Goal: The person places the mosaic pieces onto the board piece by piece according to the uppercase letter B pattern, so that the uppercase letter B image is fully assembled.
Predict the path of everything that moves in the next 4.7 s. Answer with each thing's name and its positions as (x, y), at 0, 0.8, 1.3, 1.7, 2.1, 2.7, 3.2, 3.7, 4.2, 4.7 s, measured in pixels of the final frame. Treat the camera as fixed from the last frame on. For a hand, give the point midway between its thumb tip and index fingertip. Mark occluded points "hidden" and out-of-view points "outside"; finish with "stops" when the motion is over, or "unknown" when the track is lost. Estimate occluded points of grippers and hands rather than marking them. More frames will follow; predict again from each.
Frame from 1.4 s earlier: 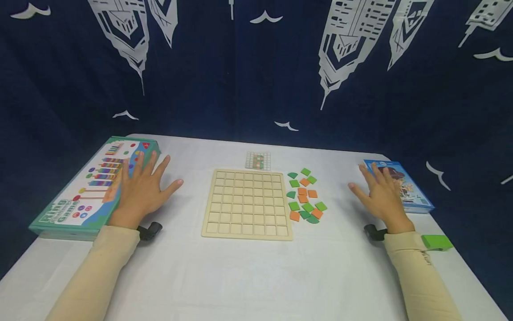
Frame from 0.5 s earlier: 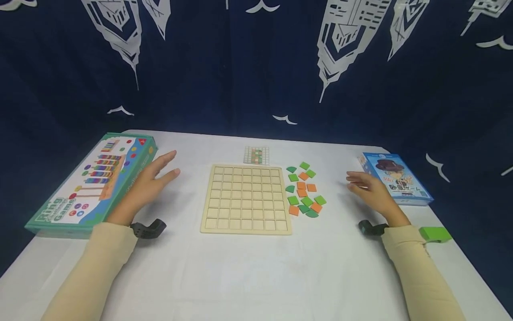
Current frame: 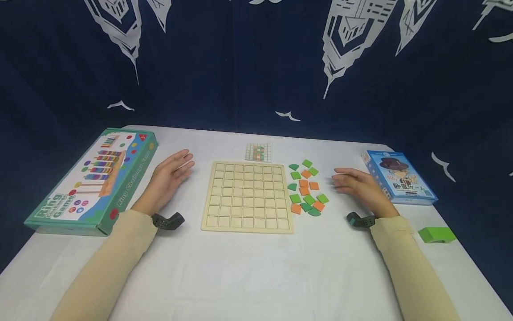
orange square tile: (314, 185) (314, 185) (314, 185) (313, 186) (314, 185) (310, 180) (294, 176) (279, 176) (267, 175) (257, 172)
left hand: (190, 154) (211, 166) (215, 178) stops
right hand: (342, 174) (325, 179) (323, 187) (323, 188) (324, 187) (319, 182) (302, 178) (286, 178) (275, 176) (264, 174)

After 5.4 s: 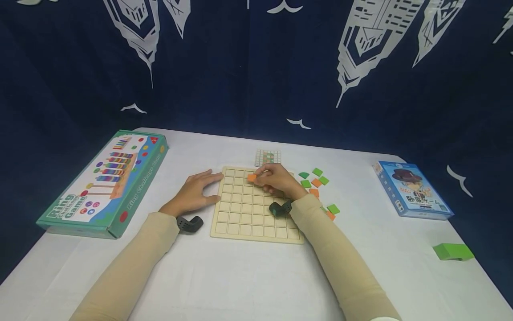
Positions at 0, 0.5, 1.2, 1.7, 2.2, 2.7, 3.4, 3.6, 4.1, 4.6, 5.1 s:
right hand: (260, 179) (258, 183) (257, 182) (268, 177) (297, 183) (323, 192) (341, 200) (342, 202) (343, 207) stops

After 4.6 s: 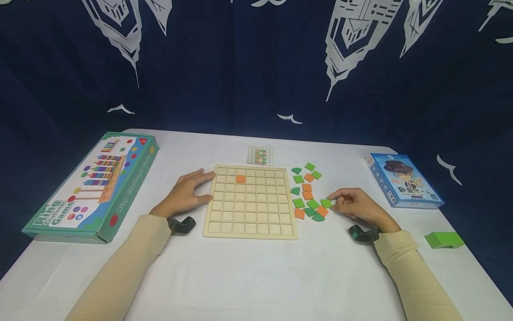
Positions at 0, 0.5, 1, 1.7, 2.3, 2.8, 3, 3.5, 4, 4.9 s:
light green square tile: (326, 203) (324, 201) (310, 195) (288, 190) (272, 184) (259, 178) (255, 177) (252, 179) stops
right hand: (336, 205) (334, 202) (319, 196) (297, 192) (282, 185) (268, 179) (264, 178) (260, 180) (259, 181) (285, 159)

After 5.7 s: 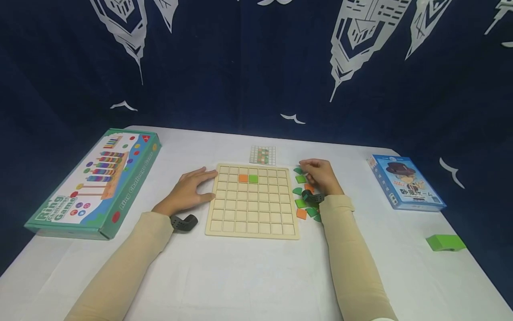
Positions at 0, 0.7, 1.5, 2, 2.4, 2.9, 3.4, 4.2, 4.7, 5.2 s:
dark green quarter-circle tile: (298, 170) (299, 170) (296, 168) (287, 166) (274, 169) (264, 176) stops
right hand: (306, 165) (306, 171) (305, 169) (295, 166) (283, 168) (272, 174) (269, 177) (274, 173) (303, 165) (327, 165)

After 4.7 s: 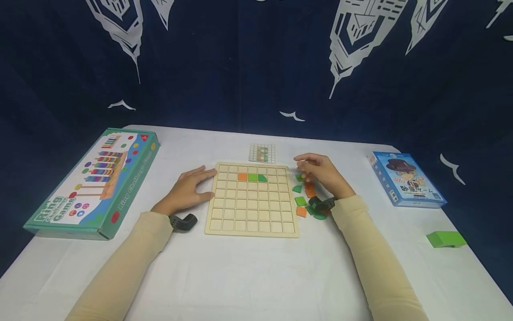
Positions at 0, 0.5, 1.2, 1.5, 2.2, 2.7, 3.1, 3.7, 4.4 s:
light green square tile: (318, 172) (318, 172) (318, 172) (318, 172) (319, 172) (319, 171) (315, 167) (297, 170) (269, 177)
right hand: (302, 163) (326, 163) (330, 167) (329, 171) (328, 175) (328, 173) (323, 169) (305, 172) (278, 177)

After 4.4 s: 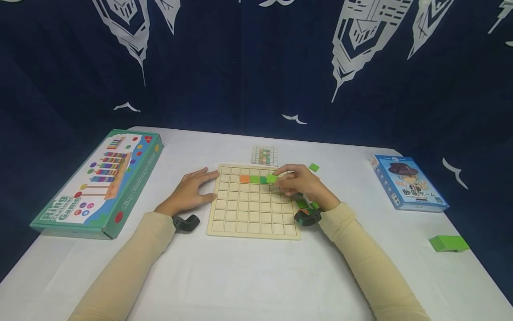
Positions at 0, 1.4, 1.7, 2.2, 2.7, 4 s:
light green square tile: (271, 179) (245, 186) stops
right hand: (280, 179) (252, 187) (252, 187) (253, 186) (271, 174) (325, 169)

